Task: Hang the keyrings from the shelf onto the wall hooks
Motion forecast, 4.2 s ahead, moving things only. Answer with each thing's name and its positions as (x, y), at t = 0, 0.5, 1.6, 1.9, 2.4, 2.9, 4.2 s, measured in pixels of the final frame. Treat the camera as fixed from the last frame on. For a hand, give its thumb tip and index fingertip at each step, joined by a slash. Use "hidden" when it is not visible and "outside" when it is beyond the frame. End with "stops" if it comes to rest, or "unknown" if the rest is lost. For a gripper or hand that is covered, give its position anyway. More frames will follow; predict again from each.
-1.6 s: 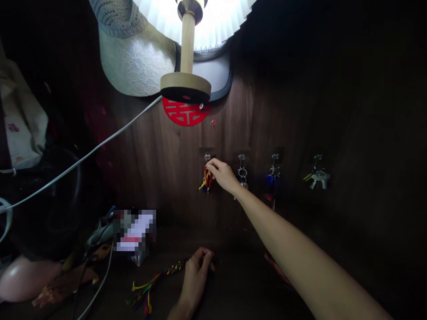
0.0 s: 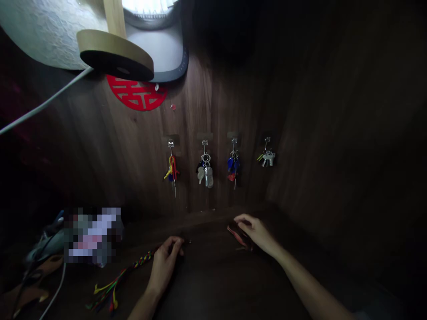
brown leather strap keyring: (240, 237) (235, 236) (190, 249) (188, 248) (190, 234) (174, 169) (173, 169)
left hand: (182, 238)/(183, 246) (167, 237)/(166, 233) (180, 247)/(183, 247) (175, 240)/(175, 245) (188, 217)/(186, 223) (173, 159)/(173, 161) (157, 202)/(162, 192)
right hand: (238, 222)/(234, 222) (238, 242)/(235, 242) (190, 246)/(191, 246) (195, 255)/(196, 252) (201, 239)/(197, 241) (203, 236)/(198, 244) (200, 239)/(200, 250)

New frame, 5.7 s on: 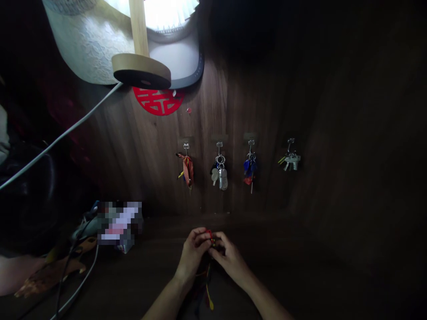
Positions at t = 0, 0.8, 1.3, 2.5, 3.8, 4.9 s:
multicolored braided cord keyring: (209, 253) (226, 237) (209, 214) (193, 177) stops
left hand: (211, 241)/(205, 231) (205, 243)/(204, 248) (178, 204)/(177, 208) (183, 175)/(187, 178) (200, 265)/(204, 271) (159, 244)/(162, 212)
right hand: (209, 247)/(209, 239) (224, 235)/(223, 228) (211, 211)/(213, 211) (197, 191)/(194, 185) (217, 260)/(213, 263) (254, 231)/(241, 198)

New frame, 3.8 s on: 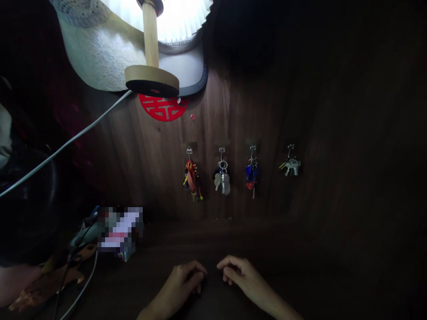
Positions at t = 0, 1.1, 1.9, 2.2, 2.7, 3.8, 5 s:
multicolored braided cord keyring: (197, 180) (197, 180) (196, 178) (195, 172) (193, 184) (181, 242) (181, 242)
key bunch with silver car-shaped fob: (222, 180) (222, 180) (222, 180) (222, 180) (222, 180) (222, 180) (234, 174)
left hand: (204, 273)/(208, 279) (167, 251)/(168, 218) (196, 178)/(184, 166) (196, 171)/(188, 167) (194, 174)/(193, 176) (205, 204)/(201, 194) (236, 163)/(234, 164)
right hand: (222, 268)/(217, 271) (263, 237)/(246, 204) (211, 248)/(200, 247) (206, 194)/(194, 191) (202, 162)/(192, 154) (239, 178)/(231, 168) (238, 161)/(226, 152)

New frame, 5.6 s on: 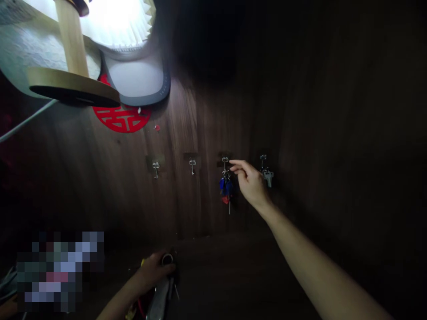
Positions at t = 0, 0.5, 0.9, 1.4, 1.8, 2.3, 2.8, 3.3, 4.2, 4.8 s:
key bunch with silver car-shaped fob: (162, 289) hidden hidden hidden (153, 292) stops
key bunch with blue and red fobs: (226, 188) (228, 187) (233, 185) (227, 182) (203, 248) (178, 282) stops
single blue fob on a ring: hidden hidden hidden hidden (231, 184) (231, 184) (243, 178) hidden hidden hidden
left hand: (173, 268)/(176, 263) (233, 184)/(224, 179) (241, 177)/(238, 183) (240, 172)/(242, 178) (227, 243)/(224, 248) (225, 208)/(220, 202) (242, 173)/(240, 181) (213, 247)/(210, 251) (289, 170)/(283, 175) (283, 175)/(274, 174)
right hand: (240, 174)/(227, 164) (236, 189)/(226, 184) (250, 180)/(236, 178) (243, 171)/(229, 163) (257, 189)/(241, 177) (280, 180)/(268, 173) (242, 171)/(230, 163) (286, 176)/(280, 166) (290, 172)/(277, 175) (282, 172)/(266, 160)

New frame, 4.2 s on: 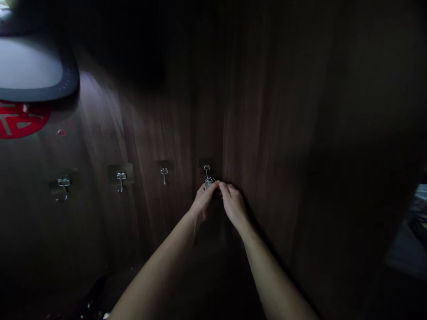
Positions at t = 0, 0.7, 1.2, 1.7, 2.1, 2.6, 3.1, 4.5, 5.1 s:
silver keys with yellow-green tag: (209, 185) (205, 182) (205, 182) (204, 176) (195, 205) (144, 316) outside outside outside
left hand: (220, 180)/(219, 185) (217, 186)/(210, 185) (216, 181)/(216, 182) (219, 178)/(213, 180) (205, 215)/(201, 212) outside/(143, 311) outside outside outside
right hand: (220, 183)/(213, 185) (218, 182)/(206, 170) (217, 182)/(204, 170) (217, 181)/(204, 170) (219, 188)/(208, 170) (212, 268)/(200, 261) outside (90, 288)/outside (102, 277)/outside

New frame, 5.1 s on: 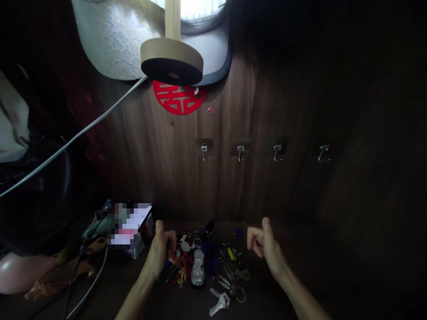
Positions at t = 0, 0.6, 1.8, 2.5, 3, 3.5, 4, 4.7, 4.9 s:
key bunch with blue and red fobs: (211, 260) (211, 260) (211, 260) (211, 260) (211, 260) (211, 260) (211, 260) (218, 259) (226, 258)
single blue fob on a ring: (239, 233) (238, 233) (248, 240) (248, 202) (241, 172) stops
left hand: (161, 222)/(172, 252) (186, 235)/(190, 228) (203, 254)/(207, 247) (201, 252)/(205, 247) (201, 249)/(205, 248) (202, 248)/(205, 247) (202, 252)/(206, 248) (196, 251)/(202, 248) (199, 251)/(199, 251)
right hand: (263, 219)/(251, 249) (240, 233)/(236, 233) (250, 246)/(244, 241) (247, 191)/(247, 198) (242, 158)/(241, 166) (244, 176)/(240, 175) (243, 217)/(241, 216) (231, 257)/(227, 259) (240, 248)/(240, 256)

